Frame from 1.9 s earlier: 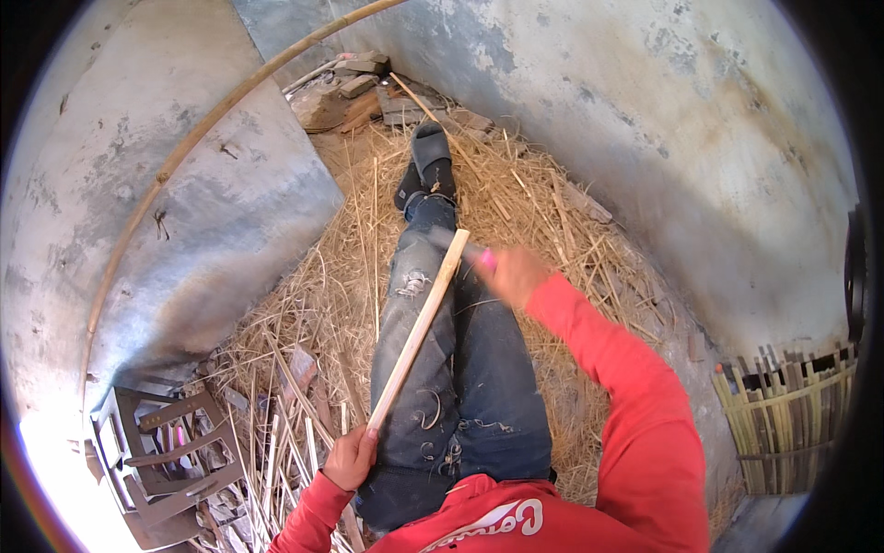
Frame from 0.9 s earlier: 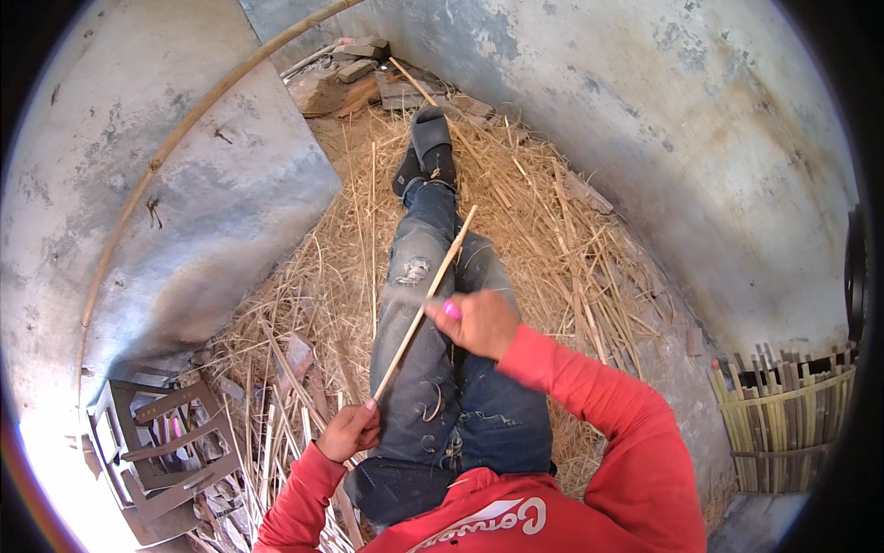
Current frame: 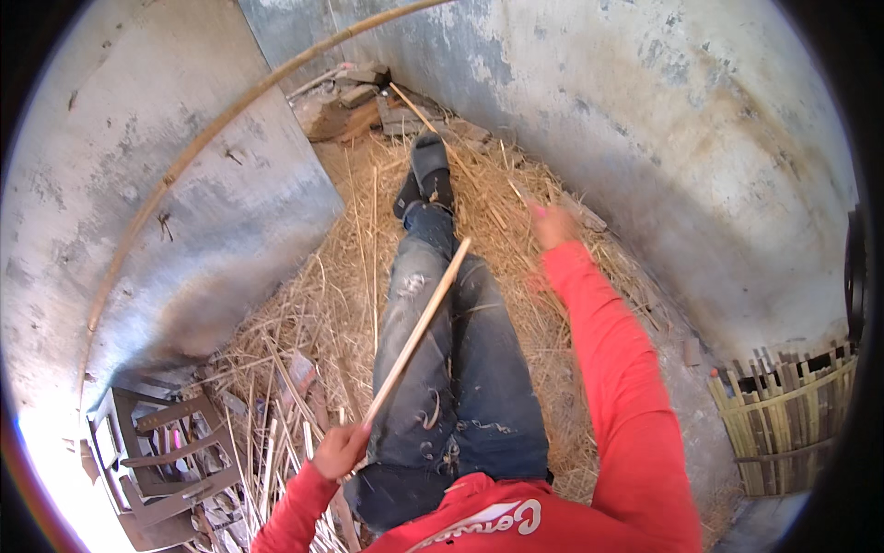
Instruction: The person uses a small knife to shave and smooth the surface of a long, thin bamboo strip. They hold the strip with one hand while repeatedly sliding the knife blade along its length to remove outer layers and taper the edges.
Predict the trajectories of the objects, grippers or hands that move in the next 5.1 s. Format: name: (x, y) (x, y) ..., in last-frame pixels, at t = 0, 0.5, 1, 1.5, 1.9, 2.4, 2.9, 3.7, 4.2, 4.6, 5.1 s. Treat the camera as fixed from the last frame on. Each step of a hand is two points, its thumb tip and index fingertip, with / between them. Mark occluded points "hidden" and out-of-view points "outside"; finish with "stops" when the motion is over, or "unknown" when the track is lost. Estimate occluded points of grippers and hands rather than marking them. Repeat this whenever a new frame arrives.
long thin bamboo strip: (416, 337) (410, 341) (405, 349) (404, 349) (405, 346) (394, 367) (406, 339) (405, 342) (411, 333) (412, 348) (383, 364)
small knife with pink handle: (530, 206) (448, 285) (522, 235) (449, 283) (466, 254) (563, 220) (448, 281) (447, 269) (468, 242) (455, 253) (555, 190)
left hand: (365, 427)/(362, 453) (373, 425)/(365, 443) (365, 440)/(355, 452) (364, 437)/(352, 449) (368, 430)/(352, 442) (354, 458)/(346, 468) (369, 425)/(359, 434) (369, 426)/(356, 437) (378, 427)/(366, 439) (383, 433)/(376, 444) (351, 462)/(347, 478)
right hand: (514, 209)/(526, 230) (451, 287)/(473, 299) (515, 238)/(522, 258) (448, 288)/(469, 295) (465, 258)/(484, 263) (557, 217)/(563, 228) (446, 286)/(466, 299) (445, 276)/(467, 278) (464, 252)/(486, 247) (452, 261)/(477, 262) (559, 193)/(563, 205)

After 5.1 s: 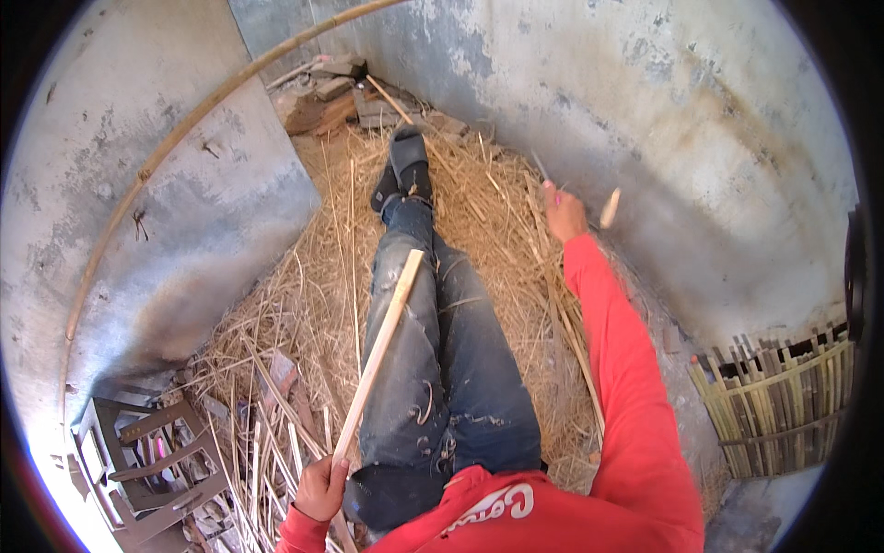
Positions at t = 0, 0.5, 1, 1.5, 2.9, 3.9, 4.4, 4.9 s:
long thin bamboo strip: (376, 357) (384, 331) (386, 336) (381, 324) (393, 343) (404, 327) stops
small knife with pink handle: (547, 181) (454, 228) (436, 253) (497, 227) (443, 275) (494, 250) (468, 261) (498, 241)
left hand: (346, 459)/(343, 476) (341, 423)/(332, 440) (347, 417)/(337, 428) (339, 417)/(330, 427) (347, 424)/(339, 434) (355, 411)/(344, 420) stops
right hand: (552, 184)/(554, 197) (467, 232)/(465, 249) (449, 246)/(448, 256) (497, 232)/(492, 249) (451, 274)/(456, 306) (470, 266)/(476, 274) (451, 276)/(458, 281) (467, 257)/(470, 262)

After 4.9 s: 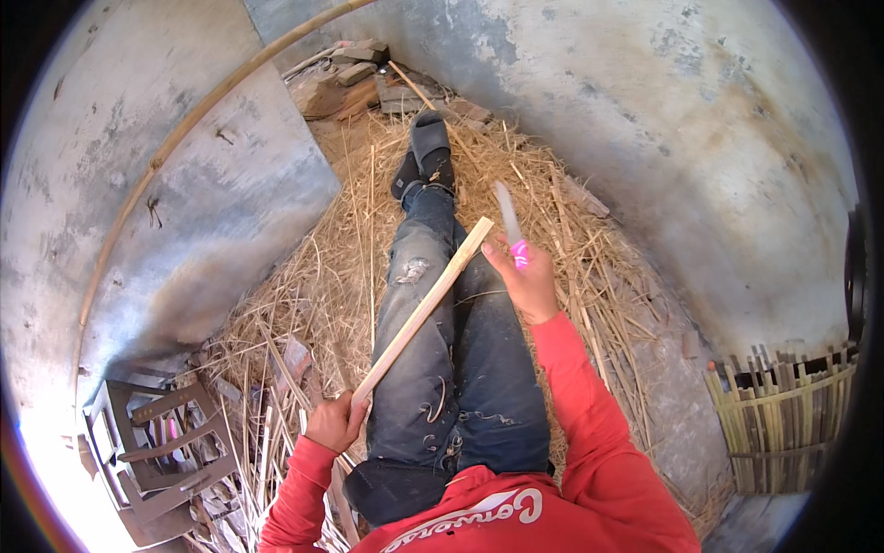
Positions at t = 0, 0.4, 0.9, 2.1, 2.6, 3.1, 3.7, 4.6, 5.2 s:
long thin bamboo strip: (416, 319) (400, 337) (384, 355) (390, 339) (393, 352) (398, 343) (397, 361) stops
small knife with pink handle: (514, 235) (495, 227) (498, 225) (463, 252) (440, 290) (446, 273) (526, 231) (440, 288) (473, 295)
left hand: (363, 403)/(351, 412) (315, 423)/(306, 396) outside (403, 348)/(389, 334) (398, 357)/(392, 340) (402, 346)/(396, 330) (400, 368)/(397, 352) (397, 369)/(388, 351) (398, 369)/(388, 351)
right hand: (481, 250)/(485, 256) (468, 232)/(471, 252) (478, 227)/(466, 248) (466, 259)/(476, 280) (440, 295)/(460, 314) (440, 281)/(464, 285) (519, 221)/(519, 232) (458, 282)/(464, 297) (470, 303)/(487, 319)

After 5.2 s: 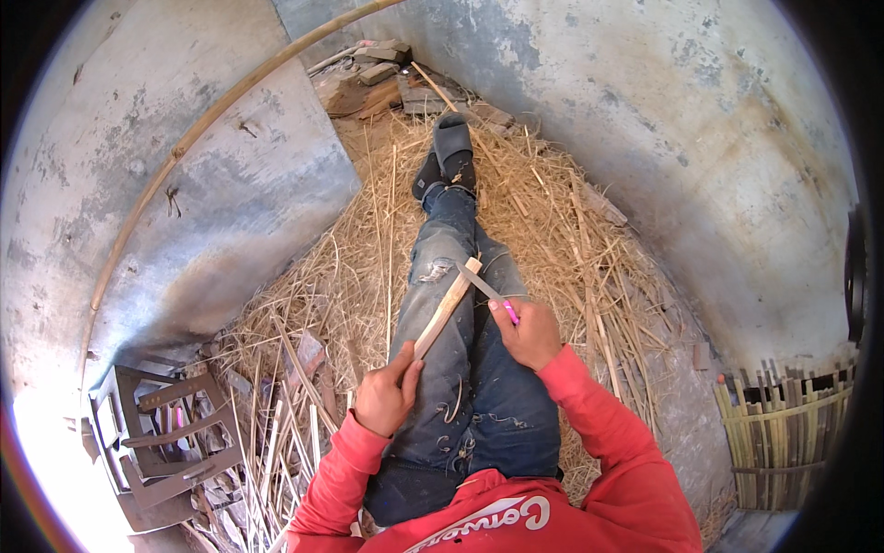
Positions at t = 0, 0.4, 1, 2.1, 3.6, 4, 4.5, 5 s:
small knife with pink handle: (496, 297) (505, 302) (547, 270) (497, 309) (495, 322) (496, 319) (515, 288) (511, 293)
right hand: (492, 304)/(508, 322) (502, 311)/(521, 327) (535, 279)/(548, 297) (506, 308)/(527, 323) (494, 328)/(518, 337) (494, 327)/(519, 335) (507, 308)/(526, 320) (514, 298)/(522, 316)

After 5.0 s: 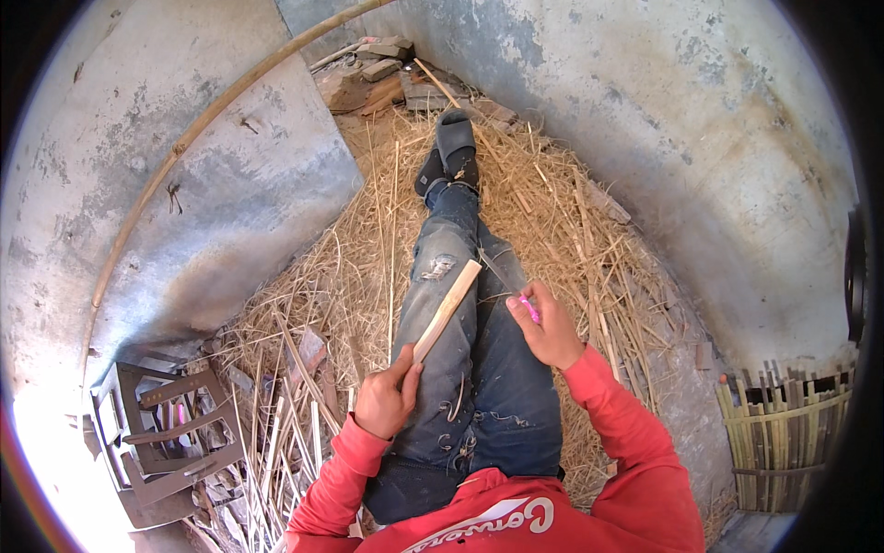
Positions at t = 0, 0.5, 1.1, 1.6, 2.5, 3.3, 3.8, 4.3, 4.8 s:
small knife with pink handle: (514, 290) (466, 294) (473, 280) (474, 275) (481, 264) (471, 292) (472, 268) (488, 282) (450, 295)
left hand: (417, 370)/(410, 351) (415, 368)/(407, 351) (417, 366)/(409, 348) (419, 363)/(417, 347) (409, 359)/(416, 346) (394, 354)/(419, 355) (395, 353)/(401, 376) (390, 367)/(395, 391) (395, 365)/(401, 389)
right hand: (517, 295)/(525, 313) (478, 293)/(484, 309) (482, 280)/(484, 297) (476, 284)/(472, 301) (460, 281)/(486, 293) (462, 293)/(473, 302) (476, 266)/(495, 280) (490, 277)/(488, 286) (465, 288)/(473, 298)

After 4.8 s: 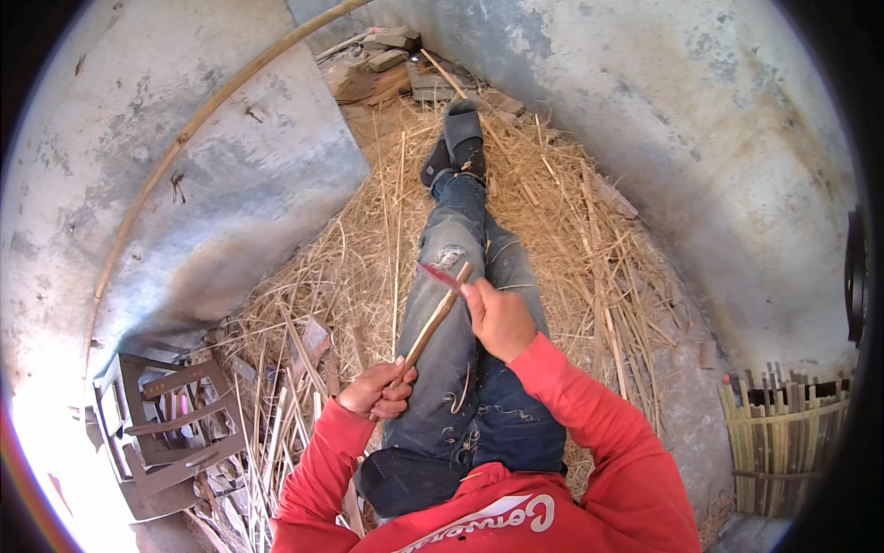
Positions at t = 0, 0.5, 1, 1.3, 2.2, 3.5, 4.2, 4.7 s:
long thin bamboo strip: (409, 362) (409, 360) (408, 359) (407, 358) (411, 355) (366, 369) (384, 362) (390, 356)
small knife with pink handle: (457, 286) (448, 301) (478, 266) (458, 283) (462, 261) (472, 256) (472, 250) (498, 236)
left hand: (400, 356)/(406, 380) (399, 356)/(405, 380) (397, 353)/(403, 377) (397, 352)/(403, 376) (399, 350)/(405, 375) (332, 411)/(328, 410) (367, 391)/(359, 393) (381, 376)/(370, 381)
right hand: (473, 280)/(481, 290) (463, 296)/(471, 305) (486, 267)/(492, 280) (469, 283)/(479, 293) (464, 269)/(473, 277) (474, 262)/(488, 280) (472, 269)/(485, 288) (494, 257)/(507, 276)

